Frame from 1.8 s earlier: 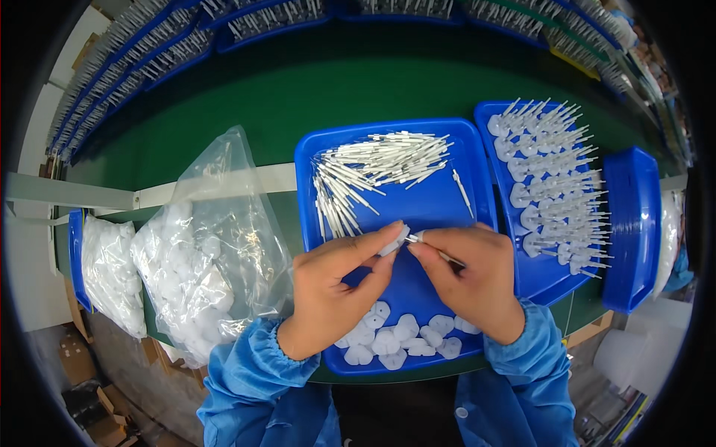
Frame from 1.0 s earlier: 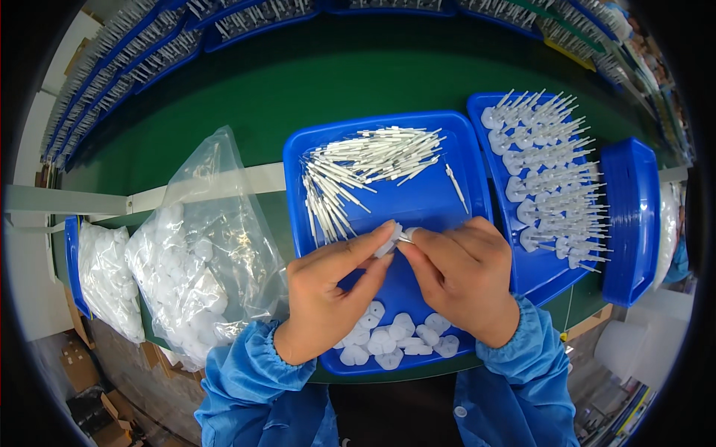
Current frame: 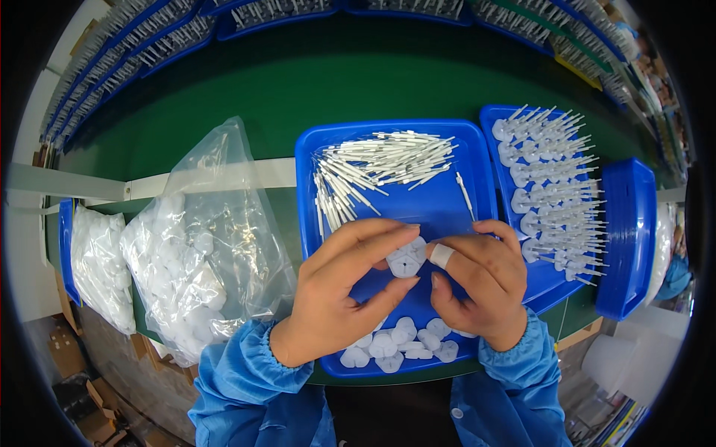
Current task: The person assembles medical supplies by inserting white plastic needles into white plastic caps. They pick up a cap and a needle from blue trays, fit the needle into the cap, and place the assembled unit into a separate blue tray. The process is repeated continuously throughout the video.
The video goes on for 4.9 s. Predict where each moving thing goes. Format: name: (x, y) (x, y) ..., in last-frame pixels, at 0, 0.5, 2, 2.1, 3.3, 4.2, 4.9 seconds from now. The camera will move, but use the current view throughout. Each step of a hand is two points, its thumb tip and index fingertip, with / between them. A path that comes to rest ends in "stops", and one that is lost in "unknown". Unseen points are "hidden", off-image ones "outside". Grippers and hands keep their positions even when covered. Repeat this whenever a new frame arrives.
white plastic cap: (406, 257) (416, 269) (389, 247) (388, 245) (403, 250) (400, 268) (405, 272)
white plastic needle: hidden hidden (403, 289) (404, 288) (409, 273) hidden hidden
white plastic needle: (464, 194) (464, 194) (428, 265) (431, 265) (412, 253) hidden hidden
left hand: (402, 282)/(413, 231) (405, 291)/(416, 242) (383, 262)/(401, 226) (382, 261)/(400, 225) (384, 270)/(399, 237) (403, 292)/(405, 239) (407, 294)/(415, 246)
right hand: (435, 272)/(427, 253) (442, 284)/(431, 268) (426, 270)/(427, 258) (427, 270)/(428, 258) (410, 265)/(422, 258) (427, 281)/(416, 266) (435, 290)/(420, 273)

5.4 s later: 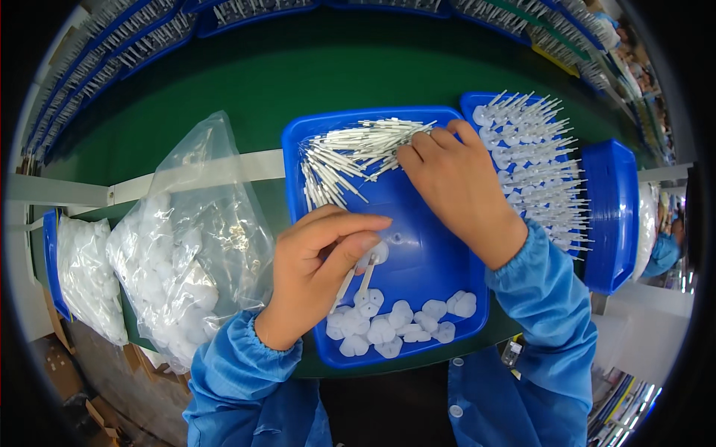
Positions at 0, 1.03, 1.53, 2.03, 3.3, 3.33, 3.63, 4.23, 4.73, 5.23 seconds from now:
white plastic cap: (373, 254) (369, 223) (385, 233) (389, 238) (408, 252) (409, 252) (422, 259) (408, 270) (495, 264) (543, 255)
white plastic needle: (343, 288) (377, 269) (393, 271) (402, 271) (366, 216) (367, 216) (386, 236) (415, 280) hidden hidden
white plastic needle: (366, 279) (391, 264) (401, 267) (405, 264) (381, 216) (382, 217) (393, 224) (425, 275) hidden hidden
left hand: (366, 240)/(381, 217) (353, 248)/(371, 200) (360, 253)/(387, 213) (365, 260)/(392, 219) (395, 273)/(409, 233) (395, 274)/(410, 233) (393, 282)/(411, 227) (384, 278)/(413, 246) (357, 278)/(371, 263) (325, 241)/(335, 221)
right hand: (420, 169)/(409, 157) (419, 256)/(418, 234) (400, 255)/(408, 237) (398, 246)/(409, 239) (411, 260)/(413, 235) (410, 259)/(412, 236) (420, 272)/(424, 250) (423, 278)/(426, 263) (500, 279)/(516, 272) (547, 273)/(551, 274)

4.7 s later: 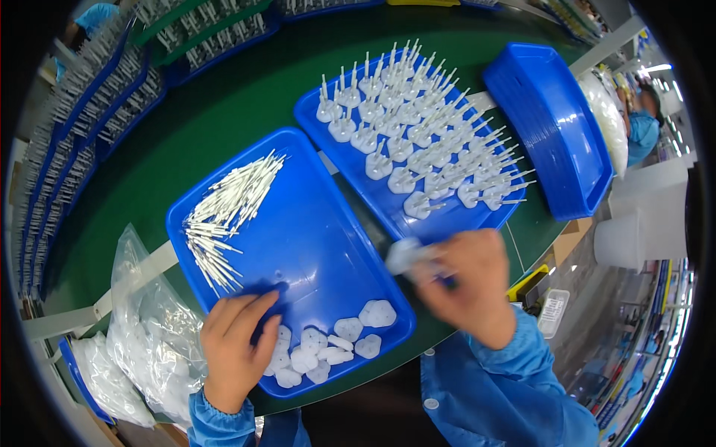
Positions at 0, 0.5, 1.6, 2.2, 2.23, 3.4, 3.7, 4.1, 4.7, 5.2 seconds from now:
white plastic cap: (403, 256) (485, 213) hidden hidden hidden hidden hidden hidden hidden hidden
white plastic cap: hidden hidden (234, 286) (240, 285) (243, 288) (248, 283) (248, 282) (249, 286) (258, 295) (268, 304)
white plastic needle: hidden hidden (261, 258) (268, 278) (271, 281) (266, 277) (261, 275) (269, 280) (270, 305) (272, 325)
left hand: (269, 317)/(272, 302) (230, 295)/(226, 277) (245, 305)/(224, 261) (237, 295)/(220, 253) (238, 296)/(219, 252) (254, 295)/(236, 265) (252, 293)/(234, 265) (254, 295)/(234, 270) (253, 301)/(241, 306) (261, 310)/(252, 310)
right hand: (419, 269)/(428, 257) (496, 231)/(504, 229) (266, 263)/(253, 251) (269, 291)/(257, 274) (269, 292)/(257, 276) (266, 295)/(273, 288) (269, 280)/(266, 270) (273, 291)/(265, 275) (285, 303)/(254, 282) (297, 313)/(273, 297)

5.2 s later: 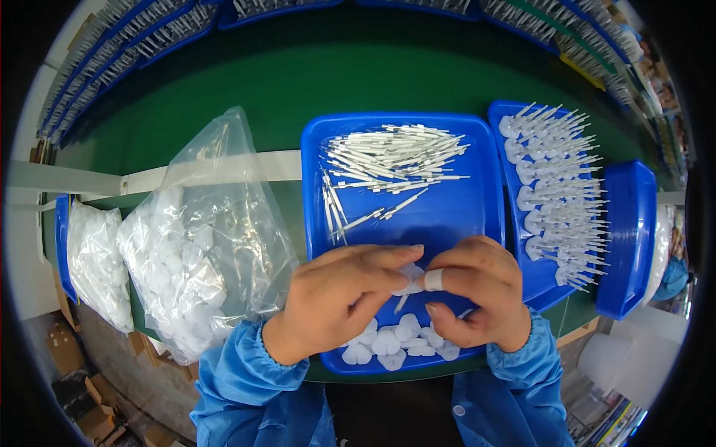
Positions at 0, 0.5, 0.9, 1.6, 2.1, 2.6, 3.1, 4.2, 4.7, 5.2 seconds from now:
white plastic cap: (408, 279) (371, 233) (378, 246) (385, 242) (385, 239) (389, 247) (392, 254) (400, 259) (388, 278) (386, 242)
white plastic needle: (401, 303) (386, 278) (396, 289) (406, 289) (402, 268) (411, 282) (410, 279) hidden (370, 311) (386, 288)
white plastic needle: (404, 205) (412, 242) (413, 263) (422, 264) (410, 244) (410, 245) (407, 247) hidden (398, 312) (408, 288)
left hand: (389, 281)/(391, 280) (365, 246)/(378, 209) (381, 258)/(385, 221) (380, 259)/(389, 221) (372, 257)/(386, 223) (374, 263)/(394, 229) (378, 273)/(392, 234) (397, 280)/(402, 230) (388, 282)/(403, 253) (371, 265)/(393, 212)
right hand: (429, 299)/(427, 277) (425, 252)/(426, 238) (416, 270)/(413, 253) (408, 271)/(417, 256) (412, 262)/(423, 252) (402, 262)/(412, 250) (403, 258)/(413, 249) (429, 266)/(414, 248) (460, 197)/(459, 183) (418, 262)/(420, 245)

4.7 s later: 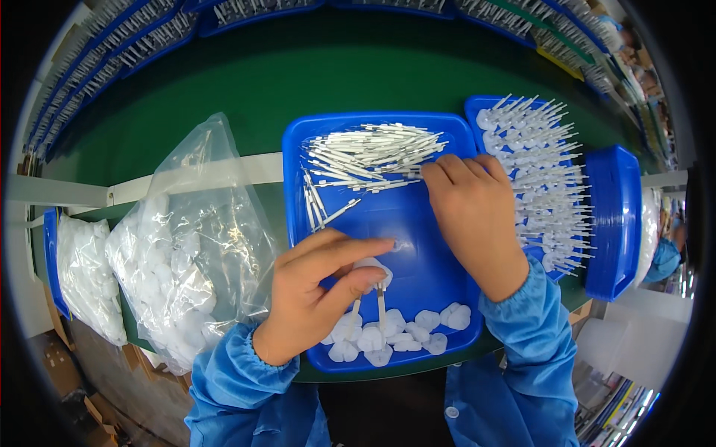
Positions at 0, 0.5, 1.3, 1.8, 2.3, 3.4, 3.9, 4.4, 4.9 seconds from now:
white plastic cap: (371, 274) (367, 238) (365, 234) (371, 242) (371, 248) (371, 242) (373, 245) (378, 252) (388, 283)
white plastic needle: (356, 307) (370, 284) (381, 275) (385, 280) (395, 280) hidden hidden hidden (383, 308)
white plastic needle: (381, 306) (396, 281) (387, 268) (392, 275) (400, 279) hidden hidden hidden (402, 313)
white plastic needle: hidden (401, 251) (387, 243) (388, 244) (385, 245) hidden hidden hidden hidden
left hand: (371, 278)/(384, 249) (354, 262)/(371, 208) (353, 254)/(368, 217) (351, 260)/(374, 226) (359, 269)/(372, 228) (361, 267)/(369, 211) (355, 268)/(374, 216) (370, 275)/(385, 218) (377, 276)/(396, 245)
right hand: (439, 191)/(437, 178) (401, 257)/(400, 239) (390, 262)/(393, 246) (390, 254)/(400, 245) (387, 255)/(397, 245) (405, 272)/(393, 252) (405, 268)/(391, 251) (415, 265)/(404, 236) (408, 293)/(409, 284)

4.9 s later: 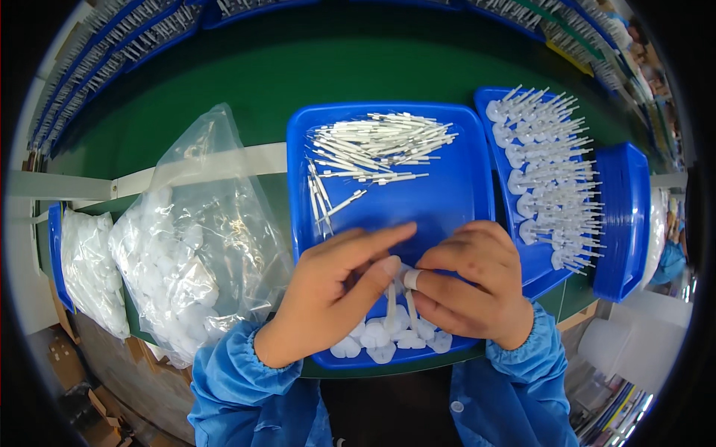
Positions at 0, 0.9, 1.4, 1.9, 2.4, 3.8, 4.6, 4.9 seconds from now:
white plastic cap: (397, 276) (453, 280) (548, 250) (548, 250) hidden hidden hidden hidden
white plastic cap: hidden hidden hidden hidden (391, 256) (386, 231) (391, 240) (382, 246)
white plastic needle: hidden hidden hidden hidden (427, 216) (403, 234) (429, 248) hidden
left hand: (386, 269)/(406, 236) (366, 281)/(385, 255) (405, 299)/(426, 274) (425, 302)/(436, 283) (377, 270)/(387, 242) (365, 248)/(388, 210) (386, 265)/(387, 213) (386, 269)/(387, 218)
right hand: (418, 286)/(419, 277) (464, 288)/(474, 283) (530, 274)/(536, 269) (436, 217)/(438, 202) (435, 218)/(438, 209) (395, 255)/(406, 244) (410, 248)/(413, 228) (416, 260)/(403, 239)

